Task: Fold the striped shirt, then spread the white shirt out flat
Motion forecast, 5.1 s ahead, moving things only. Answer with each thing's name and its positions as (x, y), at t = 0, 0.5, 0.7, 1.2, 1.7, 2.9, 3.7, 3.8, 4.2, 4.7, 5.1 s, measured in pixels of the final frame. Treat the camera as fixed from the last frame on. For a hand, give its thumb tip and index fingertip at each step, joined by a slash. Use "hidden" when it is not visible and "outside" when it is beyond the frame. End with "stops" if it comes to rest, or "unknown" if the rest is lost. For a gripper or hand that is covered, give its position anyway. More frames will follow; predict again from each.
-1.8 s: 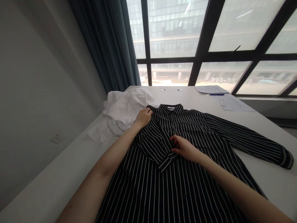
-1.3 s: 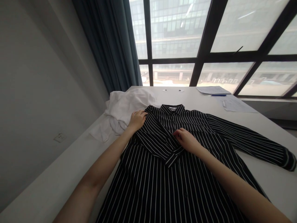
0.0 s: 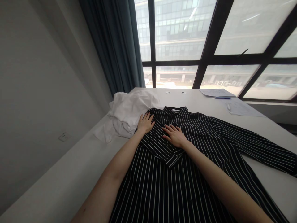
black striped shirt: (183, 165) (183, 167) (182, 167) (184, 170) (183, 172) (183, 169) stops
left hand: (155, 121)/(153, 115) (158, 122)/(157, 116) (168, 131)/(163, 124) (171, 137)/(171, 136) (179, 147)/(179, 138) (188, 158)/(192, 149) (179, 155)/(179, 144) (179, 155)/(178, 145) (179, 154)/(181, 147) (176, 150)/(178, 142) (178, 155)/(184, 148)
right hand: (163, 135)/(162, 128) (223, 127)/(221, 123) unknown

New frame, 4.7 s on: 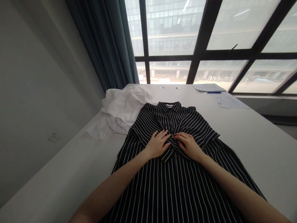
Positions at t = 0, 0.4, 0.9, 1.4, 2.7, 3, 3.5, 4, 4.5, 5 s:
black striped shirt: (175, 159) (176, 160) (176, 160) (176, 159) (173, 156) (174, 156) (174, 156) (175, 156) (180, 185) (180, 193)
left hand: (169, 143)/(171, 135) (171, 147)/(177, 140) (173, 151)/(179, 144) unknown
right hand: (179, 141)/(173, 140) (184, 137)/(179, 132) (190, 133)/(187, 127) (198, 127)/(197, 121) (194, 111)/(197, 106) (193, 109)/(195, 106) (190, 108)/(192, 105) (224, 111)/(226, 102) (248, 198)/(237, 185) (204, 180)/(196, 162)

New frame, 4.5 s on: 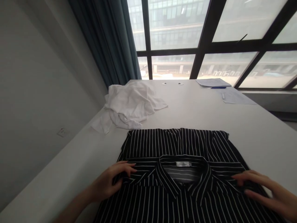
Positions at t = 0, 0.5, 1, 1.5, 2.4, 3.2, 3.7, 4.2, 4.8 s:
black striped shirt: (180, 177) (180, 183) (182, 185) (180, 178) (180, 170) (181, 172) (181, 172) (181, 172) (181, 176)
left hand: (120, 180)/(130, 178) (163, 175)/(162, 158) outside (156, 161)/(160, 146) (144, 161)/(156, 157) (130, 160)/(136, 156) (135, 151)/(132, 151) (139, 157)/(138, 143) (129, 170)/(129, 157)
right hand: (247, 190)/(236, 178) (203, 172)/(197, 156) outside (198, 160)/(193, 145) (212, 172)/(200, 165) (238, 173)/(231, 168) (232, 165)/(235, 161) (236, 167)/(232, 155) (253, 192)/(247, 176)

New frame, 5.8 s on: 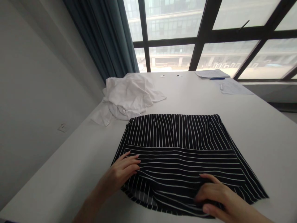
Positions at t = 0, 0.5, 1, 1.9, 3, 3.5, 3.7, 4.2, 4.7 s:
black striped shirt: (178, 159) (178, 159) (178, 159) (178, 158) (180, 158) (180, 157) (180, 158) (174, 150) (172, 148)
left hand: (136, 170)/(140, 170) (130, 126)/(132, 125) (132, 120)/(137, 116) (144, 125)/(148, 119) (131, 110)/(131, 109) (131, 114)/(135, 109) (144, 119)/(146, 113) (143, 117)/(143, 110) (141, 117)/(141, 109)
right hand: (201, 206)/(196, 206) (226, 128)/(222, 127) (218, 115)/(214, 112) (201, 126)/(199, 120) (220, 113)/(221, 112) (218, 115)/(215, 110) (199, 123)/(197, 118) (190, 122)/(188, 115) (189, 121)/(187, 114)

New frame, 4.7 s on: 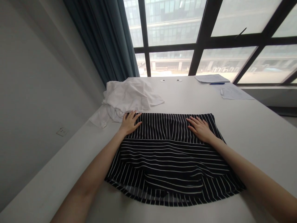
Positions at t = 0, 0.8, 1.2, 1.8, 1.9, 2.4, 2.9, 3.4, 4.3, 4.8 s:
left hand: (141, 122)/(141, 114) (124, 156)/(120, 151) (119, 157)/(118, 159) (151, 187)/(158, 179) (152, 185)/(158, 180) (151, 181)/(154, 183) (152, 179)/(149, 182) (146, 181)/(157, 183) (146, 171)/(152, 157) (141, 151)/(145, 142)
right hand: (189, 126)/(187, 119) (223, 160)/(224, 153) (227, 164)/(225, 156) (198, 200)/(187, 183) (199, 198)/(188, 184) (201, 198)/(199, 195) (199, 184)/(202, 188) (203, 191)/(192, 188) (206, 172)/(199, 155) (211, 156)/(205, 149)

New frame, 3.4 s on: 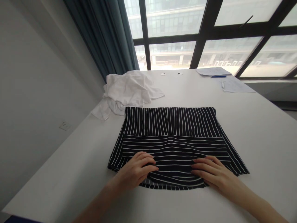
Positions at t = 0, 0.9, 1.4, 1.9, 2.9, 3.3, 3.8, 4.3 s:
black striped shirt: (174, 146) (174, 146) (174, 147) (175, 147) (177, 150) stops
left hand: (148, 168)/(158, 169) (148, 160)/(154, 146) (143, 142)/(146, 134) (150, 123)/(150, 114) (144, 117)/(142, 110) (140, 114)/(141, 108) (159, 140)/(160, 127) (131, 137)/(131, 126)
right hand: (202, 177)/(191, 174) (205, 160)/(199, 145) (210, 146)/(205, 140) (195, 126)/(194, 118) (194, 115)/(196, 110) (211, 113)/(216, 108) (185, 141)/(182, 128) (211, 143)/(210, 130)

